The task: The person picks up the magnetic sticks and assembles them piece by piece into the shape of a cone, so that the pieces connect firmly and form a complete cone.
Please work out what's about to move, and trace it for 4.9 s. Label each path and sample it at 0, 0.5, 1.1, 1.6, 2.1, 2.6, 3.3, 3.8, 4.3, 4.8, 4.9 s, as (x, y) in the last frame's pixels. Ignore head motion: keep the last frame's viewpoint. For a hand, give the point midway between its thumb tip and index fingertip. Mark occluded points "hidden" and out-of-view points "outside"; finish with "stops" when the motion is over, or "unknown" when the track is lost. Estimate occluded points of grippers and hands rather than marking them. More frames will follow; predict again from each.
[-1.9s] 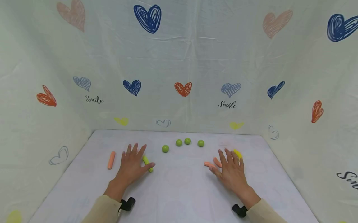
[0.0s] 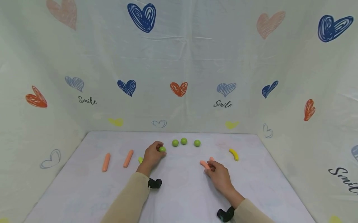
green magnetic ball: (162, 149) (170, 158) (176, 168) (180, 170) stops
curved pink magnetic stick: (205, 164) (203, 167) (198, 166) (194, 167) (192, 169) (190, 171) (181, 183) (179, 180) stops
left hand: (162, 150) (171, 159) (177, 171) (180, 172) (181, 173) (181, 174) (179, 173) (177, 175) (178, 182) stops
right hand: (206, 168) (203, 170) (196, 168) (191, 169) (190, 171) (188, 173) (182, 181) (184, 180) (205, 165) (214, 162) (214, 163)

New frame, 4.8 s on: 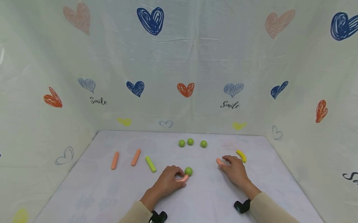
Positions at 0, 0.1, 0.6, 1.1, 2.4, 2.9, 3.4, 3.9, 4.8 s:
green magnetic ball: (189, 172) (189, 172) (190, 173) (191, 174) (191, 174) (192, 175) (193, 177) (194, 179) (197, 178)
curved pink magnetic stick: (220, 163) (220, 163) (219, 164) (218, 164) (215, 160) (209, 161) (199, 165) (198, 167) (197, 166)
right hand: (220, 163) (220, 164) (219, 166) (218, 163) (213, 162) (207, 163) (197, 167) stops

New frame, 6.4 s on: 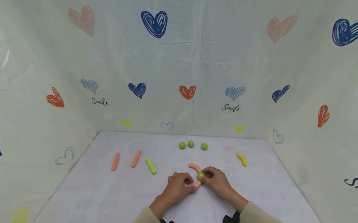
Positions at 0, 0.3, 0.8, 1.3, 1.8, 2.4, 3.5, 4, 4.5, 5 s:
green magnetic ball: (182, 146) (182, 146) (182, 146) (182, 146) (182, 145) (183, 148) (188, 164) stops
left hand: (194, 188) (186, 173) (181, 150) (181, 144) (181, 144) (182, 148) (188, 166) stops

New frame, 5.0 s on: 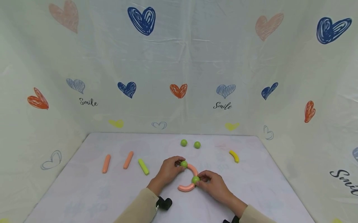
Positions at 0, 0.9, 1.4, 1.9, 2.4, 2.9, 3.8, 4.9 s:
green magnetic ball: (196, 180) (194, 182) (194, 182) (193, 184) (186, 185) (185, 185) hidden (177, 170)
green magnetic ball: (184, 164) (185, 164) (185, 164) (188, 164) (196, 169) (197, 173) (195, 178) (194, 178)
curved pink magnetic stick: (186, 188) (184, 188) (186, 187) (183, 185) (177, 180) (178, 174) (180, 163) (179, 163)
curved pink magnetic stick: (193, 169) (193, 170) (194, 171) (195, 174) (195, 181) (195, 184) (186, 181) (185, 181)
left hand: (183, 166) (184, 176) (188, 191) (184, 189) (173, 179) (192, 190) (186, 183) (185, 184)
right hand: (194, 182) (194, 180) (190, 165) (191, 168) (194, 172) (197, 176) (194, 181) (223, 155)

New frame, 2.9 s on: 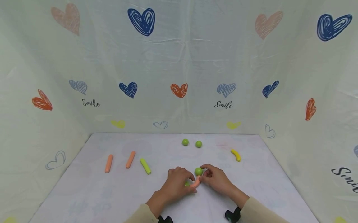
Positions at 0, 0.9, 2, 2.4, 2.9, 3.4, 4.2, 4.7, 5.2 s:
green magnetic ball: (187, 184) hidden (178, 169) stops
curved pink magnetic stick: (180, 173) (182, 162) stops
curved pink magnetic stick: (196, 183) (188, 180) stops
curved yellow magnetic stick: (237, 155) (237, 155) (237, 155) (237, 155) (232, 153) stops
left hand: (194, 188) (187, 182) stops
right hand: (198, 175) (196, 179) (225, 154) (234, 150) (233, 155) (228, 156) (227, 158) (230, 155) (229, 153)

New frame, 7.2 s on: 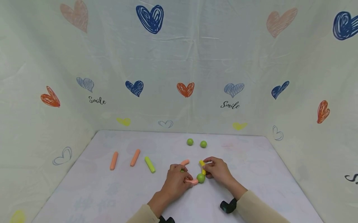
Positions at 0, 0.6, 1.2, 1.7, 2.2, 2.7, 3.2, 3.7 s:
green magnetic ball: (182, 171) (179, 174) hidden hidden hidden (181, 181) stops
curved pink magnetic stick: (185, 163) (181, 166) (180, 166) (180, 166) (181, 166) (181, 168) stops
left hand: (192, 184) (188, 187) (188, 187) (188, 187) (189, 187) (186, 170) (185, 144) (187, 140)
right hand: (202, 167) (198, 167) (198, 170) (197, 178) stops

